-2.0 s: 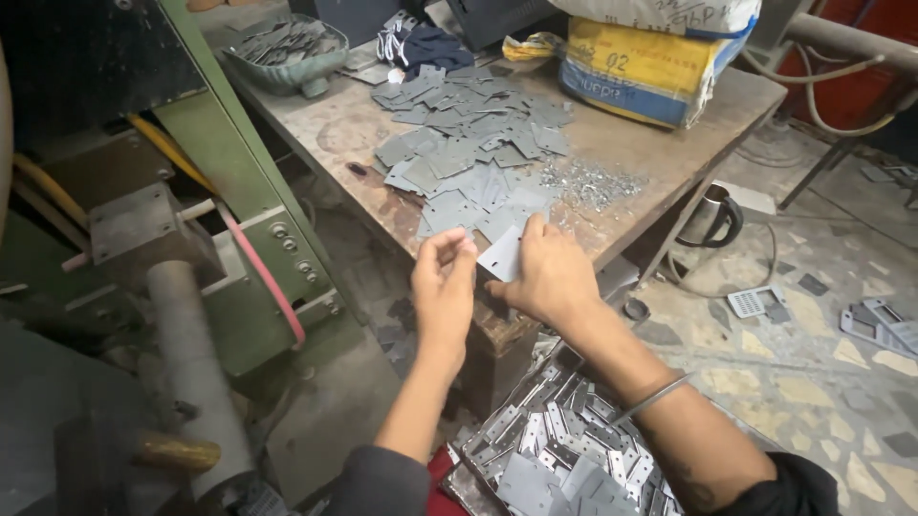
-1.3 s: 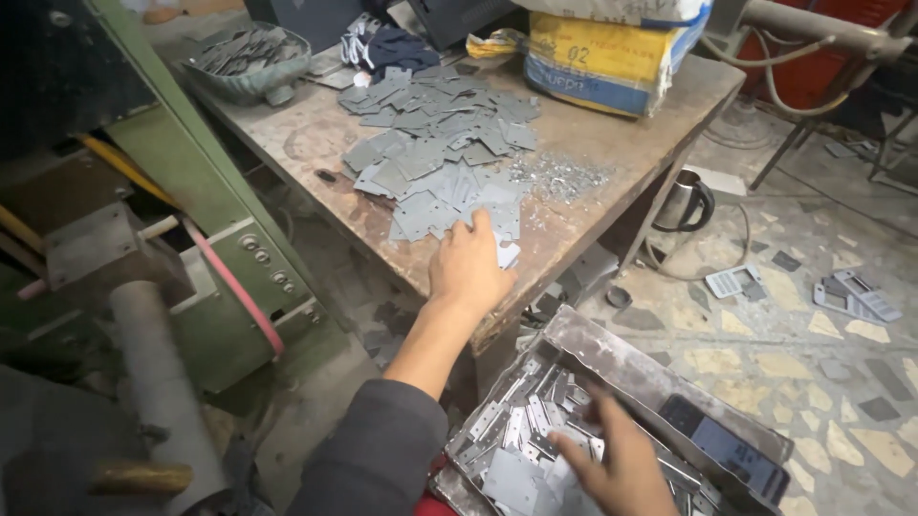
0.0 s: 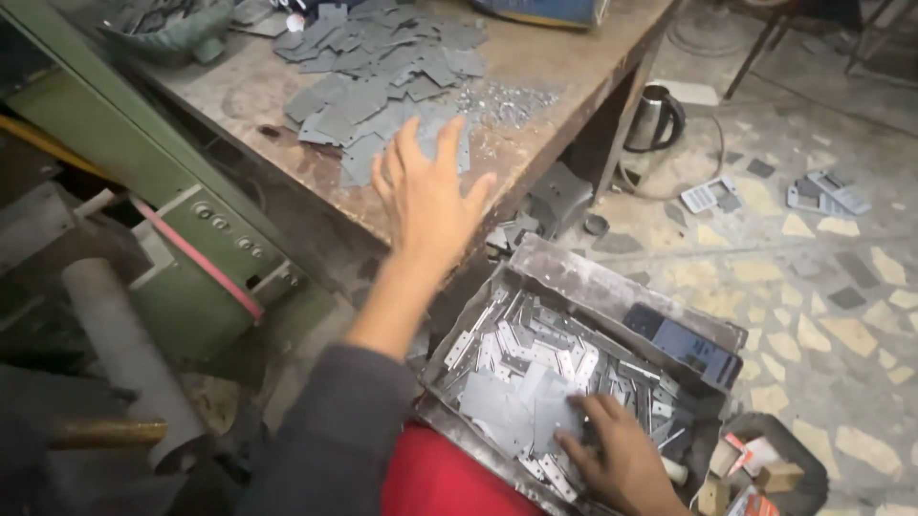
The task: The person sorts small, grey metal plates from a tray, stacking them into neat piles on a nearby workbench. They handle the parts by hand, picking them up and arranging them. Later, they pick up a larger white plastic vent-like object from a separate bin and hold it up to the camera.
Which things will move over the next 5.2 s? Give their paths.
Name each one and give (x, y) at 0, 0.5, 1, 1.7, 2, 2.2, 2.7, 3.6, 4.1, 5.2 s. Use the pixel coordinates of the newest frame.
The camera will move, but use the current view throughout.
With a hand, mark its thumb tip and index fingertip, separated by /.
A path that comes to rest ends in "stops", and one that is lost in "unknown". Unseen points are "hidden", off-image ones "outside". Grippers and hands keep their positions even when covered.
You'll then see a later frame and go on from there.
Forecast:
small bunch of grey metal plates: hidden (566, 401) (557, 400) (517, 392) (507, 387) (517, 385) (496, 395) (509, 388) (483, 403) (489, 412)
left hand: (488, 179)/(454, 116) (541, 383)/(535, 360) (556, 396)/(555, 382) (509, 369)/(519, 358) (503, 368)/(511, 357) (505, 377)/(505, 355) (491, 384)/(481, 362) (459, 352)/(498, 351) (447, 363)/(494, 349) (449, 366)/(499, 357)
right hand: (560, 440)/(569, 398) (581, 391)/(596, 394) (585, 380)/(581, 396) (587, 462)/(543, 399) (572, 400)/(569, 389) (594, 362)/(596, 352) (572, 386)/(587, 366) (552, 360)/(562, 333) (581, 370)/(589, 356) (525, 402)/(515, 405)

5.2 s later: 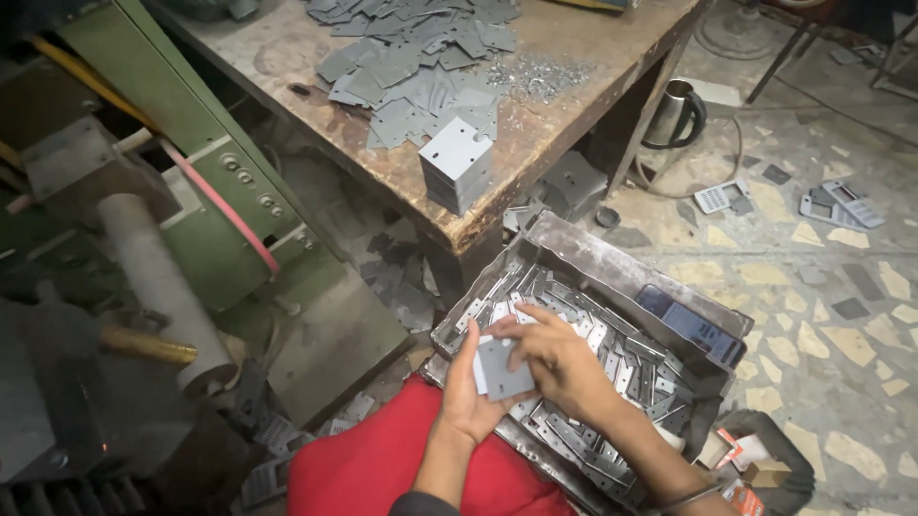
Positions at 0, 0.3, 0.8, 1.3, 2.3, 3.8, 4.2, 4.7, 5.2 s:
small bunch of grey metal plates: (501, 367) (489, 357) stops
left hand: (466, 323)/(512, 319) (489, 342)/(485, 309) (484, 336)/(481, 305) (480, 330)/(486, 303) (459, 322)/(478, 306) (487, 341)/(485, 311) (476, 325)/(479, 303) (461, 322)/(496, 304) (466, 326)/(488, 314)
right hand: (535, 360)/(526, 360) (556, 334)/(560, 308) (564, 339)/(570, 335) (573, 327)/(567, 316) (536, 388)/(547, 331) (543, 334)/(552, 310) (580, 297)/(597, 288) (522, 316)/(523, 300) (549, 350)/(558, 342)

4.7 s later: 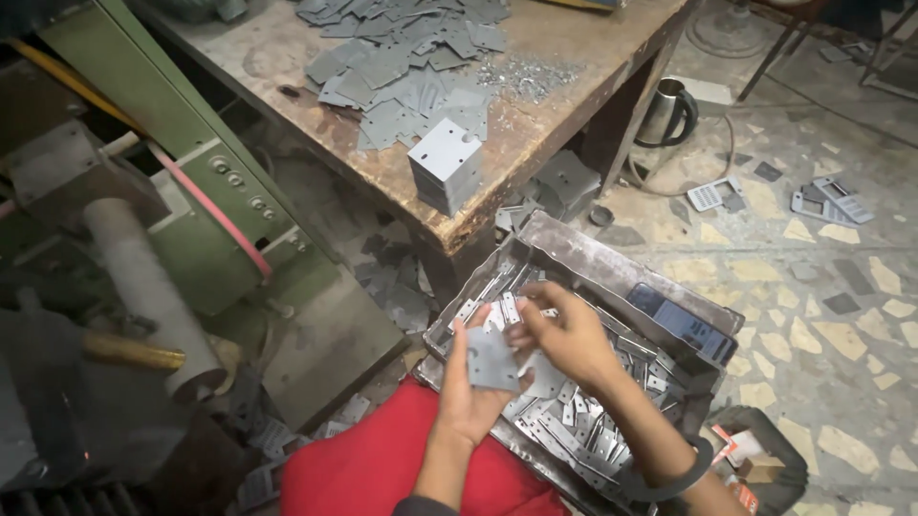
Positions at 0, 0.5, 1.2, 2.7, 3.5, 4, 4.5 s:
small bunch of grey metal plates: (489, 360) (484, 355) (501, 359) (461, 355) (493, 372) (493, 363) (502, 369)
left hand: (453, 323)/(488, 305) (458, 327)/(479, 315) (470, 331)/(512, 327) (414, 326)/(445, 308) (460, 330)/(494, 314) (457, 331)/(491, 316) (472, 334)/(509, 325)
right hand: (514, 317)/(515, 300) (541, 350)/(550, 342) (501, 407)/(497, 319) (489, 380)/(511, 327) (558, 327)/(563, 319) (572, 325)/(576, 321) (533, 325)/(524, 313)

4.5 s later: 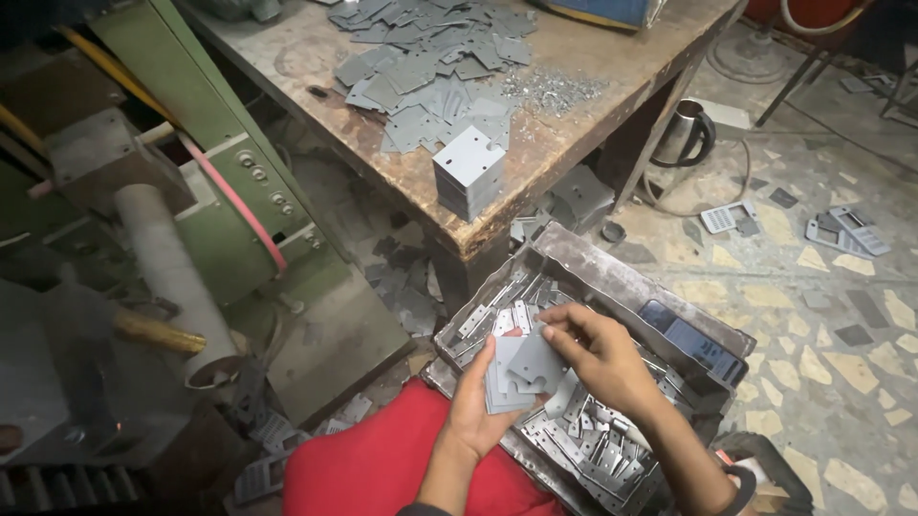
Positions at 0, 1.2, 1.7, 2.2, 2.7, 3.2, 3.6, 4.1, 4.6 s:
small bunch of grey metal plates: (515, 374) (514, 375) (508, 371) (506, 375) (506, 372) (473, 356) (469, 357) stops
left hand: (486, 339)/(523, 331) (477, 334)/(530, 336) (506, 355)/(506, 321) (493, 349)/(496, 320) (478, 339)/(512, 326) (439, 324)/(458, 312) (442, 329)/(456, 312) (441, 330)/(454, 311) (439, 327)/(466, 313)
right hand: (548, 332)/(540, 320) (527, 366)/(520, 334) (519, 378)/(516, 371) (558, 385)/(579, 364) (533, 403)/(527, 386) (516, 402)/(522, 359) (523, 394)/(540, 380) (524, 401)/(535, 377) (547, 335)/(547, 317)

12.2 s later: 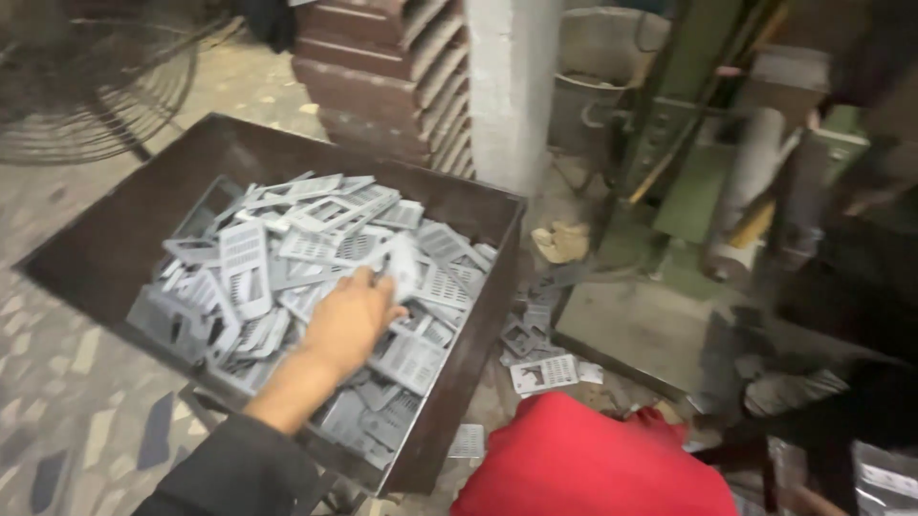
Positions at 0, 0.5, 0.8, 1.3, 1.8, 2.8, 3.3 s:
white slotted vent panel: (400, 267) (717, 407) (636, 409) (598, 456) (608, 452) (614, 409) (630, 388)
small metal hinge: hidden hidden hidden hidden (638, 478) (641, 443) (663, 428)
left hand: (408, 315)/(388, 300) (647, 449)/(675, 420) (616, 407)/(626, 399) (589, 476)/(589, 449) (595, 479)/(600, 456) (606, 433)/(606, 421) (604, 406)/(615, 404)

